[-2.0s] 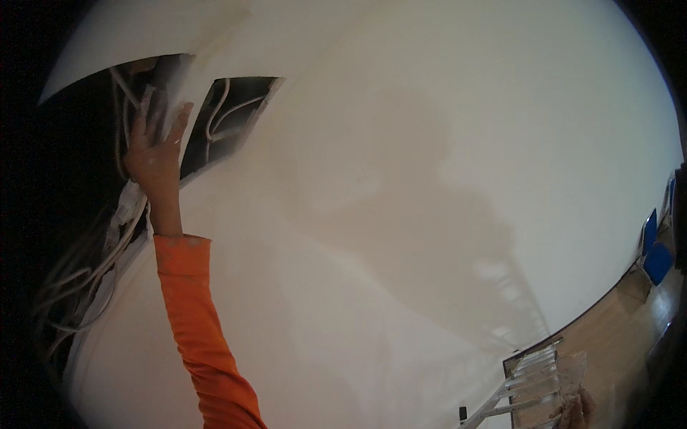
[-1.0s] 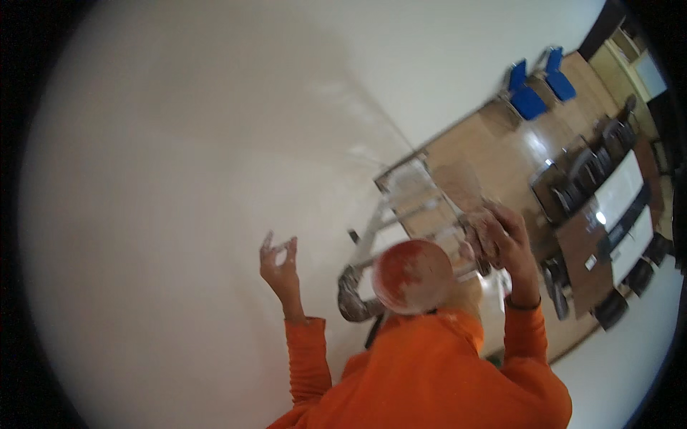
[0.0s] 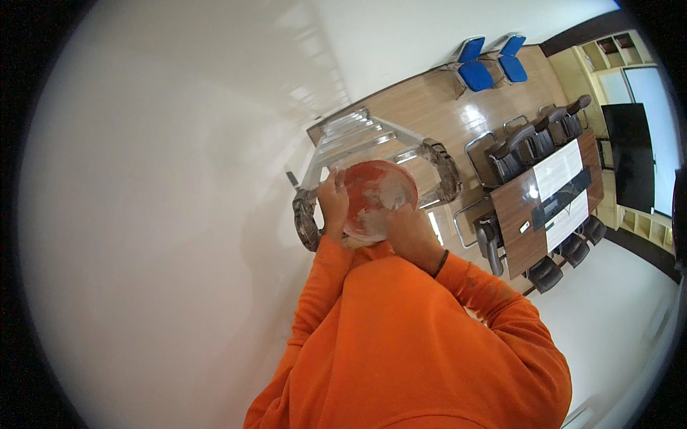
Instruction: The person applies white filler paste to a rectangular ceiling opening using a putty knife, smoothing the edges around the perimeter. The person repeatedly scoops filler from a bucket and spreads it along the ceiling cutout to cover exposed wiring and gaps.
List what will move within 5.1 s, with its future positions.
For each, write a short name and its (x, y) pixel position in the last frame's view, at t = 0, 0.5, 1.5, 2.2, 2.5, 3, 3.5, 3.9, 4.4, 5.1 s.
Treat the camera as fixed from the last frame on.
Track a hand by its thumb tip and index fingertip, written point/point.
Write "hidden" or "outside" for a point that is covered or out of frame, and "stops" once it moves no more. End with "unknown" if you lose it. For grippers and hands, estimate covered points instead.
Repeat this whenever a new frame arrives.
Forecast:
metal putty knife: (395, 204) (412, 201) (640, 172) hidden hidden hidden hidden hidden hidden hidden
right hand: (393, 227)/(395, 226) (431, 205)/(414, 198) (594, 236)/(665, 180) unknown

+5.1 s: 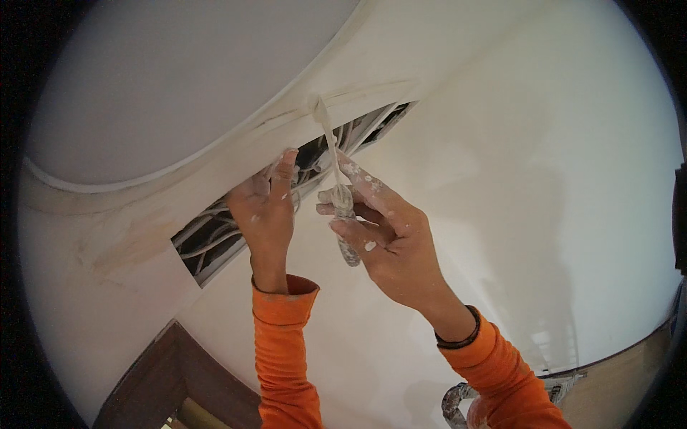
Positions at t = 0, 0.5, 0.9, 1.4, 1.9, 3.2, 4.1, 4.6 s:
metal putty knife: (337, 177) (301, 181) (356, 185) (332, 172) (334, 171) (337, 165) (329, 155) (334, 146)
left hand: (289, 155)/(274, 143) (275, 173)/(251, 150) (283, 156)/(266, 144) (286, 157)/(255, 137) (283, 160)/(261, 143) (280, 165)/(252, 148) (278, 161)/(245, 143) (273, 164)/(253, 151)
right hand: (336, 228)/(342, 158) (305, 228)/(306, 177) (361, 235)/(362, 172) (338, 215)/(338, 157) (377, 224)/(345, 162) (375, 210)/(350, 155) (403, 204)/(355, 157) (392, 194)/(362, 153)

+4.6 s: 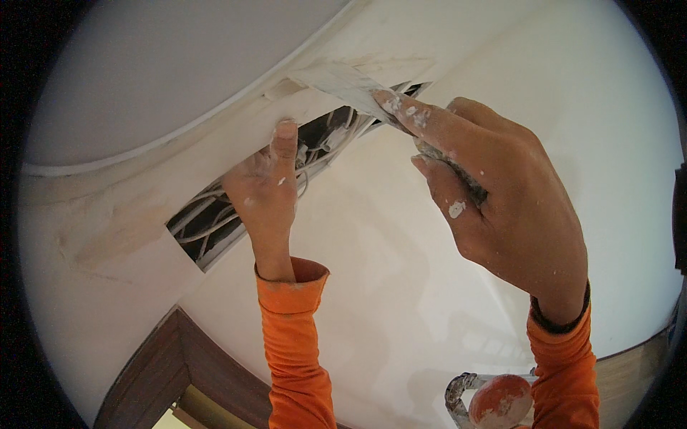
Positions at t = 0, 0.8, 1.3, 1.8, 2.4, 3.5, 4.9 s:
metal putty knife: (376, 105) (405, 117) (382, 102) (376, 125) (376, 101) (359, 124) (367, 113)
left hand: (295, 130)/(272, 116) (301, 130)/(279, 116) (303, 123)/(274, 108) (284, 120)/(281, 125) (287, 132)/(286, 133) (302, 120)/(279, 108) (297, 120)/(286, 122)
right hand: (436, 162)/(408, 115) (478, 173)/(434, 121) (445, 153)/(408, 99) (445, 167)/(400, 119) (458, 107)/(403, 80) (376, 191)/(371, 124) (442, 178)/(385, 119)

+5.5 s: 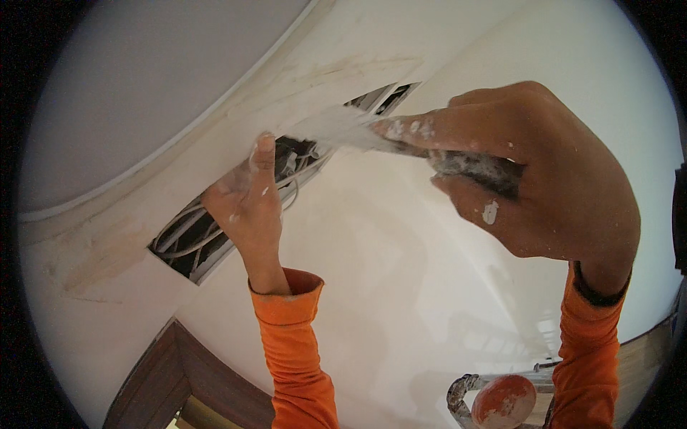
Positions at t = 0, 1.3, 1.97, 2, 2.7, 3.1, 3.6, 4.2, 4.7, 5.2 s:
metal putty knife: (381, 139) (372, 109) (385, 114) (383, 117) (388, 102) (433, 89) (403, 99) (403, 115) (366, 108) (352, 110)
left hand: (267, 134)/(263, 147) (259, 138)/(242, 132) (258, 149)/(236, 140) (258, 149)/(237, 139) (252, 133)/(234, 128) (256, 134)/(226, 128) (255, 133)/(230, 127) (266, 138)/(244, 131) (272, 141)/(260, 136) (268, 142)/(253, 139)
right hand: (467, 166)/(414, 122) (424, 141)/(384, 101) (404, 151)/(394, 112) (400, 153)/(391, 115) (427, 131)/(402, 100) (450, 119)/(434, 81) (429, 128)/(410, 95) (455, 128)/(424, 100) (432, 97)/(386, 77) (417, 103)/(387, 87)

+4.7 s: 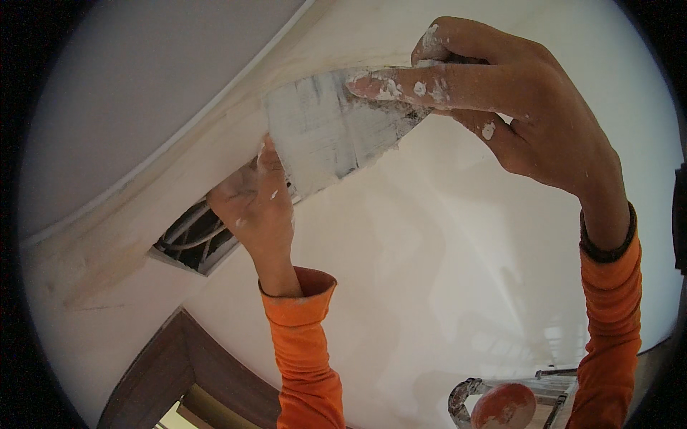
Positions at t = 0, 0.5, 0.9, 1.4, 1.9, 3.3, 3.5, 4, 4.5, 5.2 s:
metal putty knife: (365, 116) (352, 116) (382, 98) (437, 72) (482, 111) (428, 121) (428, 125) (406, 150) (438, 202) (442, 235)
left hand: (271, 146)/(260, 138) (266, 147)/(252, 142) (262, 142)/(251, 138) (253, 152)/(211, 140) (260, 147)/(230, 135) (275, 138)/(283, 180) (277, 132)/(291, 176) (280, 133)/(289, 180) (275, 149)/(282, 142) (276, 150)/(285, 145)
right hand: (444, 102)/(386, 81) (427, 108)/(391, 91) (442, 99)/(415, 80) (470, 79)/(452, 63) (489, 141)/(472, 110) (422, 118)/(409, 100) (423, 121)/(409, 102) (398, 149)/(386, 113) (459, 242)/(418, 175) (388, 238)/(379, 203)

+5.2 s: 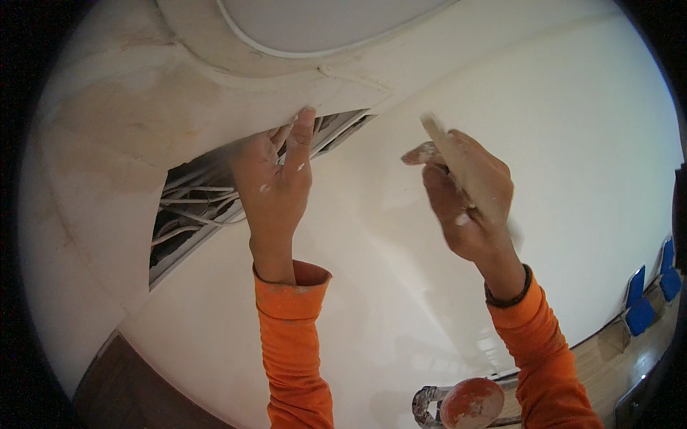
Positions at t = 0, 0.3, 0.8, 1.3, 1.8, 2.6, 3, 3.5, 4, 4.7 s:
metal putty knife: (464, 174) (356, 227) (338, 192) (291, 194) (309, 186) (418, 202) (485, 135) (467, 184) (449, 223) (399, 230)
left hand: (316, 113)/(306, 120) (305, 111)/(300, 121) (306, 142)/(292, 125) (252, 178)/(254, 133) (286, 155)/(273, 124) (307, 124)/(303, 121) (344, 96)/(331, 88) (326, 172)/(306, 152) (390, 276)/(372, 260) (394, 273)/(393, 268)
right hand: (415, 189)/(417, 156) (348, 192)/(354, 158) (343, 174)/(348, 132) (337, 165)/(314, 127) (338, 162)/(324, 121) (361, 206)/(352, 163) (441, 161)/(415, 142) (427, 218)/(407, 202) (429, 262)/(416, 259) (401, 234)/(351, 228)

